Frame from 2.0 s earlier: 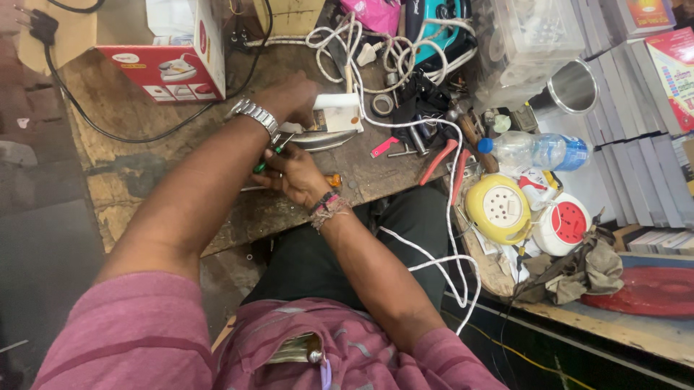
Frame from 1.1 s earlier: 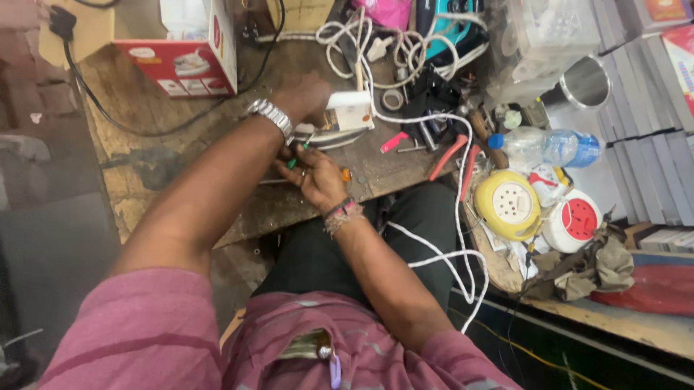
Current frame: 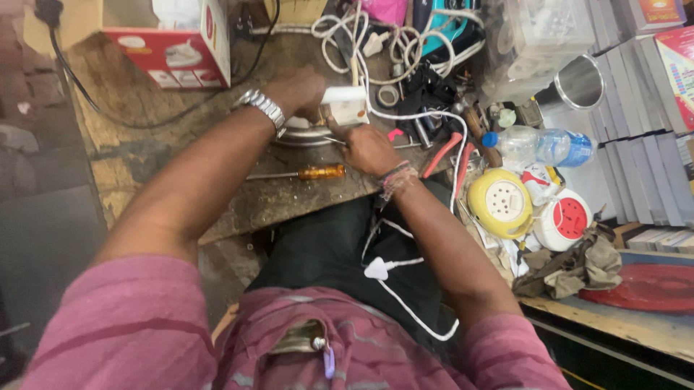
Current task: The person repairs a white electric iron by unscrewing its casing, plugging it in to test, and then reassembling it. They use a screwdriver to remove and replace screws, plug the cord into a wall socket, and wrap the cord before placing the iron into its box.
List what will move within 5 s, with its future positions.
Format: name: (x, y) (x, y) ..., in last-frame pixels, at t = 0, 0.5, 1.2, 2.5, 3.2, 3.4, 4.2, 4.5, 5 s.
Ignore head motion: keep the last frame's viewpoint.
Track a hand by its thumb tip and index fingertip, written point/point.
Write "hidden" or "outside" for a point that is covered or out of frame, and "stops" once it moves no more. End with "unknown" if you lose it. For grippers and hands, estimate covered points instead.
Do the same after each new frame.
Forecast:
right hand: (341, 148)/(331, 128) (371, 137)/(366, 120) (350, 121)/(348, 118) (352, 155)/(340, 129) (342, 143)/(334, 130) (346, 136)/(341, 127) (277, 140)/(266, 132) (278, 123)/(268, 116) (270, 130)/(269, 115)

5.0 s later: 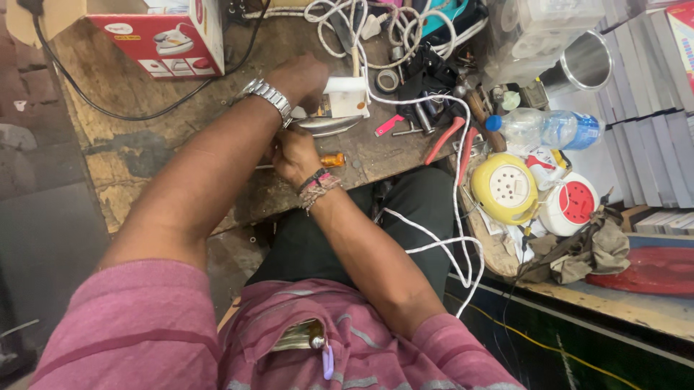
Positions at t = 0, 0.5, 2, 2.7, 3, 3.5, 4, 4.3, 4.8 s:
small green screwdriver: hidden hidden (352, 119) (354, 104) (350, 110) (344, 119) (351, 120) (355, 120) (362, 121)
left hand: (306, 112)/(314, 90) (308, 112)/(319, 84) (312, 117)/(318, 92) (314, 113)/(315, 88) (320, 109)/(319, 86) (321, 116)/(318, 89) stops
right hand: (270, 121)/(268, 107) (285, 112)/(287, 103) (360, 123)/(361, 117) (365, 111)/(362, 104) (363, 120)/(361, 116) (345, 131)/(347, 120) (343, 123)/(339, 113) (335, 131)/(337, 120) (358, 134)/(360, 121)

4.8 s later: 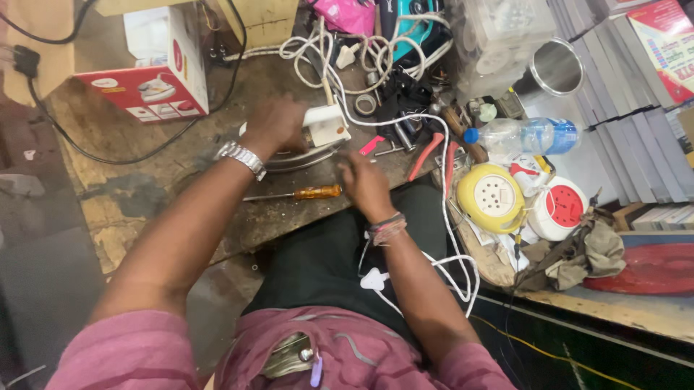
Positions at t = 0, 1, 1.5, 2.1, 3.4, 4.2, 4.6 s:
white electric iron: (300, 136) (304, 133) (304, 130) (286, 117) (266, 118) stops
small green screwdriver: (340, 158) (383, 149) (345, 123) stops
white power cord with plug: (445, 217) (445, 217) (445, 217) (445, 217) (360, 110) (340, 83) (309, 77)
left hand: (305, 152)/(305, 119) (327, 131)/(309, 117) (318, 121)/(309, 111) (318, 84)/(299, 95) (352, 68)/(331, 73) (324, 90)/(280, 65) (314, 73)/(332, 83)
right hand: (343, 166)/(344, 154) (378, 154)/(382, 138) (368, 143)/(364, 132) (364, 143)/(363, 135) (381, 151)/(378, 140) (354, 119)/(358, 103) (357, 120)/(357, 97)

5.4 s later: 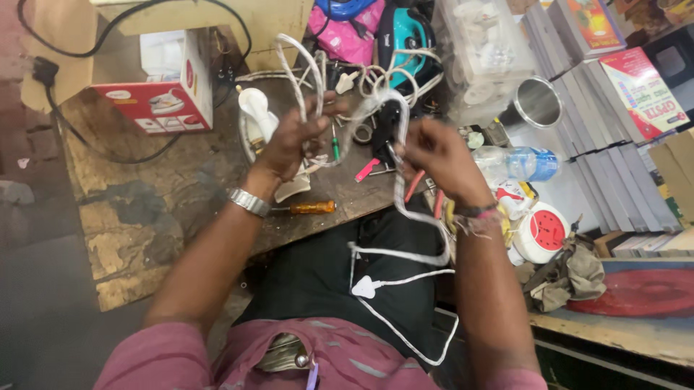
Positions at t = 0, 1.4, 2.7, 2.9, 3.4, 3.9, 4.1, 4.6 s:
white power cord with plug: (347, 125) (275, 110) (291, 118) (315, 114) (307, 111) (334, 124) (344, 135) (284, 105)
left hand: (326, 126)/(337, 102) (298, 106)/(305, 108) (299, 102)/(321, 104) (297, 117)/(334, 111) (330, 121)/(336, 122) (336, 148)/(338, 125) (362, 175)/(366, 141) (309, 113)/(315, 113)
right hand: (401, 151)/(406, 148) (354, 301)/(348, 299) (377, 265)/(372, 256) (387, 125)/(382, 126) (326, 229)/(329, 208) (431, 153)/(421, 162) (382, 88)/(370, 92) (330, 247)/(328, 230)

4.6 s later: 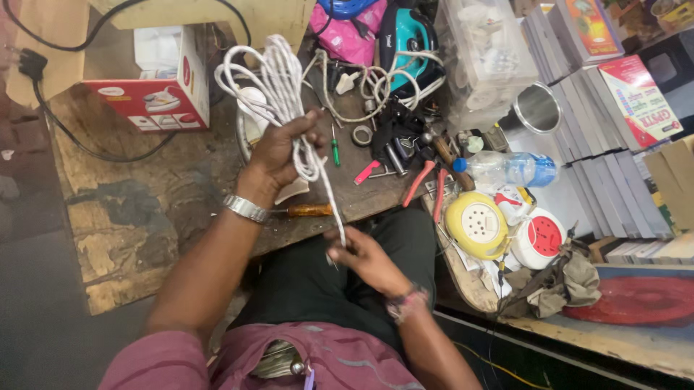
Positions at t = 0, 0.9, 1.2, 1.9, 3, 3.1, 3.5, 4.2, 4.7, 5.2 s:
white power cord with plug: (284, 108) (268, 119) (288, 121) (352, 138) (367, 184) (369, 190) (376, 178) (305, 114) stops
thin wire tie: hidden hidden hidden hidden (321, 196) (327, 205) (336, 173) hidden hidden hidden
left hand: (311, 119)/(317, 119) (296, 127)/(292, 132) (314, 139)/(304, 140) (357, 172)/(355, 137) (354, 223)/(365, 205) (354, 223)/(367, 199) (363, 205)/(375, 173) (321, 137)/(315, 136) stops
right hand: (330, 256)/(328, 237) (399, 163)/(400, 151) (418, 145)/(415, 136) (355, 132)/(354, 127) (330, 190)/(323, 189) (334, 202)/(327, 200) (355, 167)/(349, 162) (472, 147)/(477, 134) (420, 88)/(425, 81) (380, 123)/(378, 124)

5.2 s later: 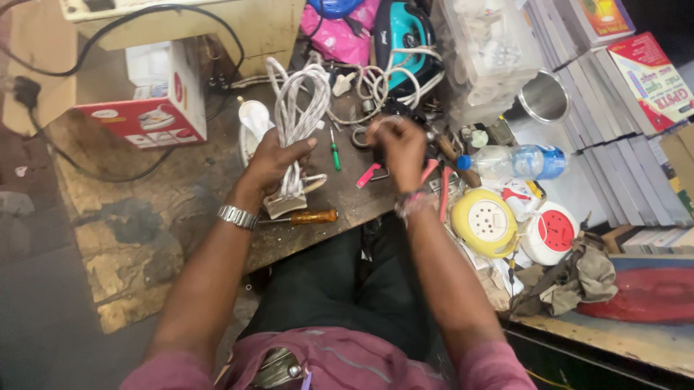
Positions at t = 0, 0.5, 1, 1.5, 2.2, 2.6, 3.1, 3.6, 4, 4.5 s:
white power cord with plug: (295, 122) (320, 138) (345, 144) (352, 139) (370, 172) (375, 181) (371, 185) (358, 180) (356, 176) (343, 155)
short white twist tie: (382, 122) (337, 165) (353, 173) (371, 172) (364, 150) (364, 147) hidden hidden hidden hidden
left hand: (313, 143)/(307, 141) (326, 160)/(331, 148) (343, 171)/(349, 142) (354, 163)/(345, 139) (357, 178)/(347, 152) (350, 180)/(357, 143) (344, 183)/(348, 128) (339, 184)/(345, 171) (337, 181)/(340, 170) (339, 177)/(352, 154)
right hand: (376, 127)/(374, 127) (331, 159)/(329, 153) (346, 164)/(348, 161) (362, 171)/(359, 160) (372, 153)/(372, 145) (375, 167)/(379, 159) (366, 169)/(362, 160) (356, 155)/(353, 137) (342, 154)/(346, 142) (342, 177)/(340, 149)

